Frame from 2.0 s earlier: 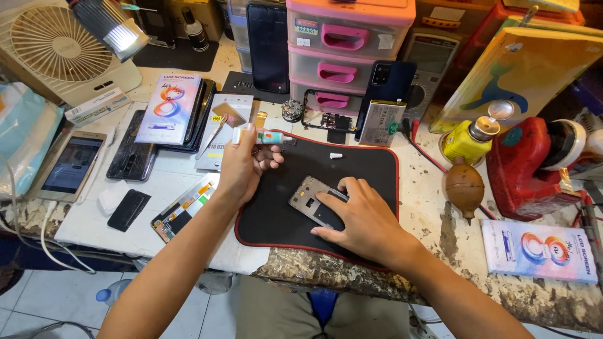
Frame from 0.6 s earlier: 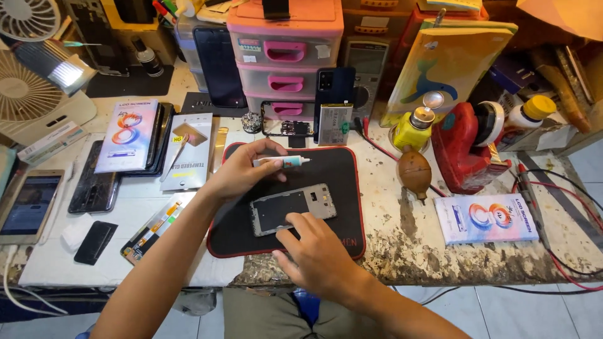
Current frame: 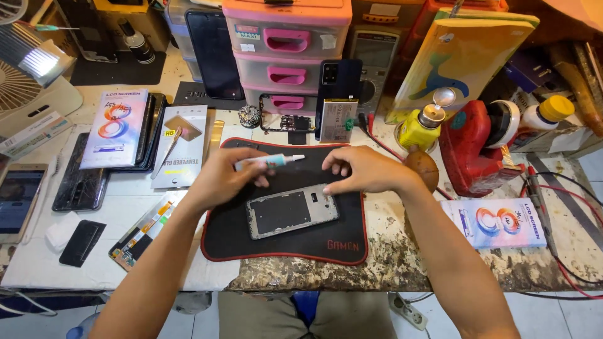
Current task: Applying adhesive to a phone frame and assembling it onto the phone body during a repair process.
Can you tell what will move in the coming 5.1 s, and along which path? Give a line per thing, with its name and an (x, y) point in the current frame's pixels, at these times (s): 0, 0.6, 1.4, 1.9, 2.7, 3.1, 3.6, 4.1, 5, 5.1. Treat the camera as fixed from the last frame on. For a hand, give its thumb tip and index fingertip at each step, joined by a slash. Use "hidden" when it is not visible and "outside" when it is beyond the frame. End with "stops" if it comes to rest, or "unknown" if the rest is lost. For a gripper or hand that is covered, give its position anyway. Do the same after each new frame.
white and teal adhesive tube: (267, 162) (294, 187) (304, 188) (303, 190) (303, 190) (302, 190) (300, 190) (296, 191) (290, 194) (289, 194)
left hand: (265, 164)/(272, 157) (301, 188)/(302, 182) (304, 190)/(304, 186) (303, 193)/(304, 189) (300, 191)/(298, 197) (297, 190)/(293, 201) (295, 190)/(289, 202) (291, 189)/(287, 203) (283, 195)/(281, 206) (283, 195)/(281, 206)
right hand: (329, 192)/(326, 172) (322, 201)/(328, 184) stops

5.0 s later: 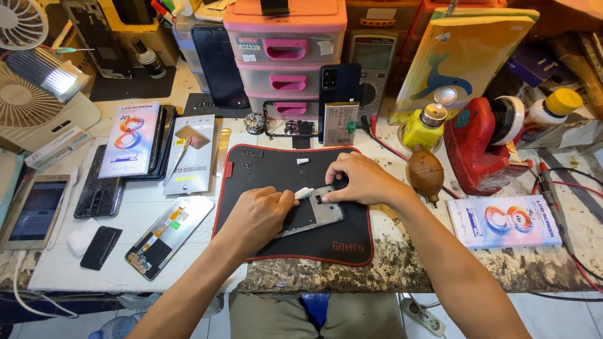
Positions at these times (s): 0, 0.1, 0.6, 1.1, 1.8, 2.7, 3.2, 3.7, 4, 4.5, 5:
white and teal adhesive tube: (292, 197) (292, 197) (287, 198) (280, 200) (272, 202) (263, 203) (258, 204) (252, 205) (249, 206) (245, 206) (239, 207)
left hand: (285, 198)/(284, 209) (285, 197)/(284, 208) (279, 200)/(278, 210) (271, 201)/(272, 212) (262, 205)/(264, 214) (253, 207)/(256, 217) (249, 207)/(250, 217) (244, 207)/(246, 218) (242, 208)/(243, 219) (237, 210)/(239, 220) (234, 210)/(235, 218)
right hand: (327, 202)/(331, 185) (327, 202)/(331, 185) (326, 202)/(330, 185) (326, 202)/(329, 185) (325, 202)/(330, 186) (324, 202)/(329, 186) (325, 202)/(329, 186) (323, 201)/(315, 184) stops

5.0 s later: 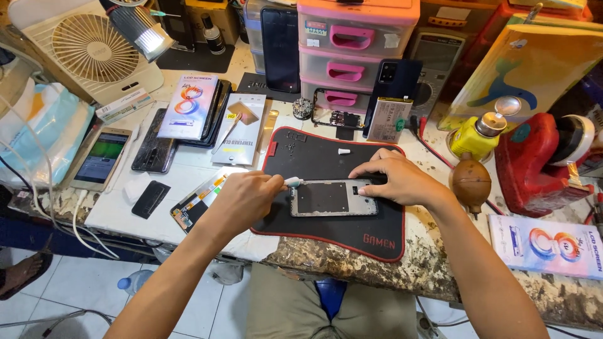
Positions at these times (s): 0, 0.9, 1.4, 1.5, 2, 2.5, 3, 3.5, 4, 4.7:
white and teal adhesive tube: (281, 184) (276, 183) (273, 183) (273, 184) (279, 186) (279, 188) (278, 189) (220, 156) (246, 169) (280, 168)
left hand: (276, 185)/(275, 193) (267, 187)/(269, 193) (263, 189)/(264, 196) (262, 191)/(263, 196) (269, 202)/(266, 205) (268, 205)/(264, 207) (266, 206)/(263, 209) (222, 159)/(232, 159) (252, 173)/(259, 169) (277, 175)/(282, 173)
right hand: (362, 193)/(355, 176) (360, 192)/(355, 175) (361, 193)/(355, 176) (361, 193)/(355, 175) (361, 193)/(354, 177) (362, 193)/(355, 177) (361, 193)/(355, 177) (361, 193)/(355, 176) (322, 223)/(304, 177) (317, 213)/(324, 168)

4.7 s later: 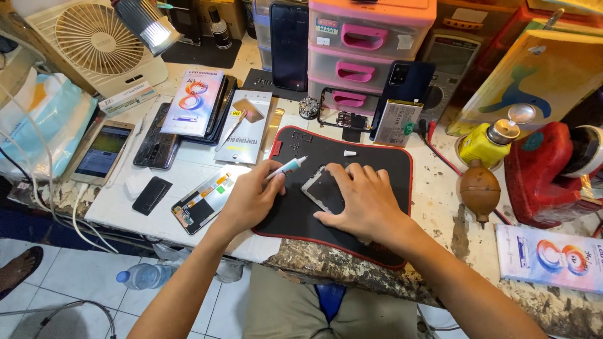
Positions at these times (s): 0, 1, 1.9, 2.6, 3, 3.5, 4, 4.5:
white and teal adhesive tube: (285, 169) (282, 154) (276, 152) (290, 165) (267, 154) (288, 170) (294, 171) (296, 171)
left hand: (281, 176)/(286, 173) (281, 150)/(286, 143) (281, 149)/(282, 142) (294, 163)/(297, 157) (271, 150)/(277, 143) (294, 167)/(296, 161) (298, 170)/(301, 162) (299, 170)/(302, 164)
right hand: (321, 216)/(329, 170) (328, 216)/(341, 191) (351, 170)/(348, 163) (324, 211)/(324, 185) stops

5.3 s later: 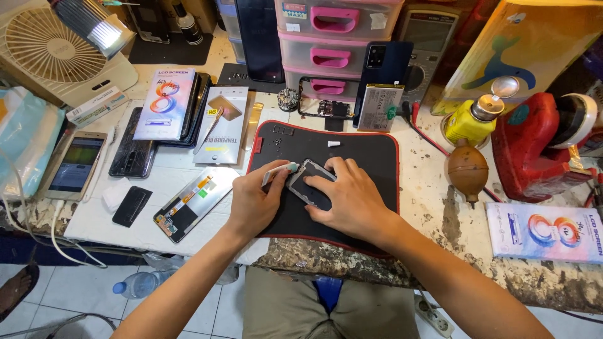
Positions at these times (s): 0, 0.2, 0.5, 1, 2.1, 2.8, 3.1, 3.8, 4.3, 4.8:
white and teal adhesive tube: (281, 170) (280, 171) (280, 173) (280, 173) (280, 173) (278, 176) (277, 176) (277, 178) (275, 180) (274, 183)

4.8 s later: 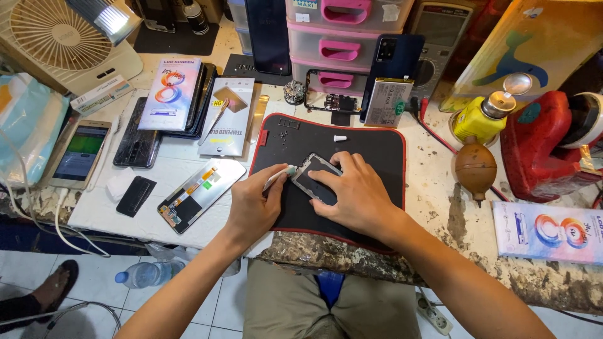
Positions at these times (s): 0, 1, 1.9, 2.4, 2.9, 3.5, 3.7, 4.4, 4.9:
white and teal adhesive tube: (279, 176) (276, 181) (277, 185) (279, 186) (278, 188) (275, 193) (276, 193) (272, 190) (280, 184)
left hand: (282, 172)/(288, 164) (279, 179)/(285, 171) (279, 182)/(284, 172) (281, 184)/(284, 175) (280, 187)/(284, 178) (280, 191)/(282, 182) (279, 193)/(281, 182) (279, 188)/(281, 184) (280, 178)/(292, 171)
right hand: (316, 202)/(316, 178) (315, 202)/(316, 178) (315, 201)/(317, 178) (315, 202)/(316, 178) (315, 202)/(316, 178) (315, 200)/(311, 176) (315, 201)/(309, 178) (310, 191)/(302, 177) (312, 201)/(324, 142)

